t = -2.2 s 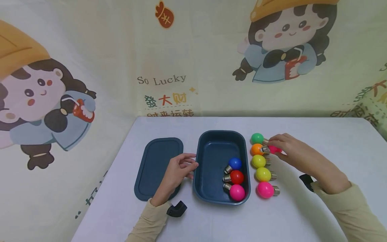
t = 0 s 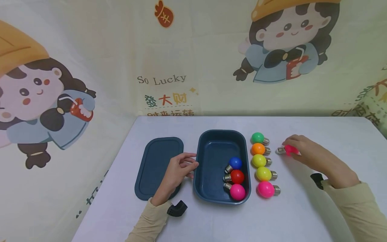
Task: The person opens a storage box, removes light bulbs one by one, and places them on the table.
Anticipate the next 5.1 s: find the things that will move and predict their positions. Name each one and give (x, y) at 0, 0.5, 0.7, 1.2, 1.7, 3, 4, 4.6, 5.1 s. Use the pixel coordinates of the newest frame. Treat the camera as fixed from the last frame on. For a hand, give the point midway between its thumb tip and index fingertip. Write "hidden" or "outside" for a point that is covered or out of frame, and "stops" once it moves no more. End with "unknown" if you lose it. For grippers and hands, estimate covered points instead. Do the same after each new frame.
right hand: (288, 155) (284, 153) (281, 152) (269, 155) (259, 158) (238, 164) (231, 166) (230, 164) (238, 162)

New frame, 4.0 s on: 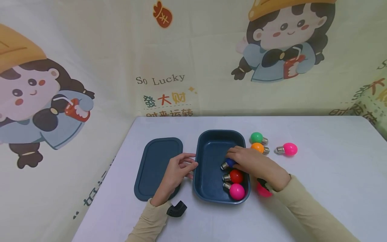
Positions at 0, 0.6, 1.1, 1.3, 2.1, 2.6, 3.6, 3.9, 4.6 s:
blue light bulb: (230, 163) (229, 160) (236, 158) (238, 157) (258, 153) (274, 155) (290, 161) stops
right hand: (231, 166) (229, 163) (237, 162) (240, 163) (258, 159) (274, 160) (288, 165) (291, 167) (292, 166)

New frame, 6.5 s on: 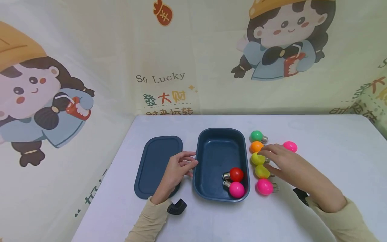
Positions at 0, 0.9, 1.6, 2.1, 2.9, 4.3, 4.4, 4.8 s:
red light bulb: (235, 175) (235, 175) (233, 175) (230, 172) (230, 170) (262, 160) (265, 160) (276, 163)
right hand: (264, 165) (241, 172) (232, 178) (229, 177) (230, 175) (264, 168) (266, 169) (276, 171)

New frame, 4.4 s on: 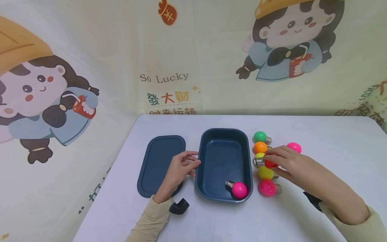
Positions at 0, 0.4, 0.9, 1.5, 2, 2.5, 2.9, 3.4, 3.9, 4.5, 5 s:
red light bulb: (269, 162) (281, 165) (293, 171) (296, 173) (298, 173) (300, 173) (301, 174) (301, 178) (293, 187) stops
right hand: (270, 171) (280, 172) (292, 178) (295, 182) (296, 182) (298, 181) (299, 181) (297, 179) (288, 178) (274, 177) (258, 178)

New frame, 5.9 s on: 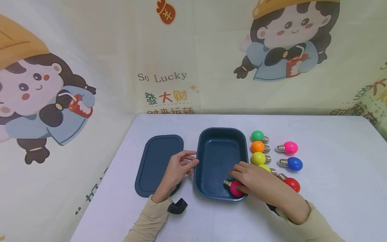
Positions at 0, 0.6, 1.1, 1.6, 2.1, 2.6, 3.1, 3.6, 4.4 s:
pink light bulb: (235, 188) (232, 183) (231, 182) (233, 176) (242, 168) (253, 161) (265, 154) (277, 150) (286, 143)
right hand: (234, 187) (230, 189) (230, 188) (233, 183) (242, 177) (253, 169) (265, 163) (277, 159) (285, 151)

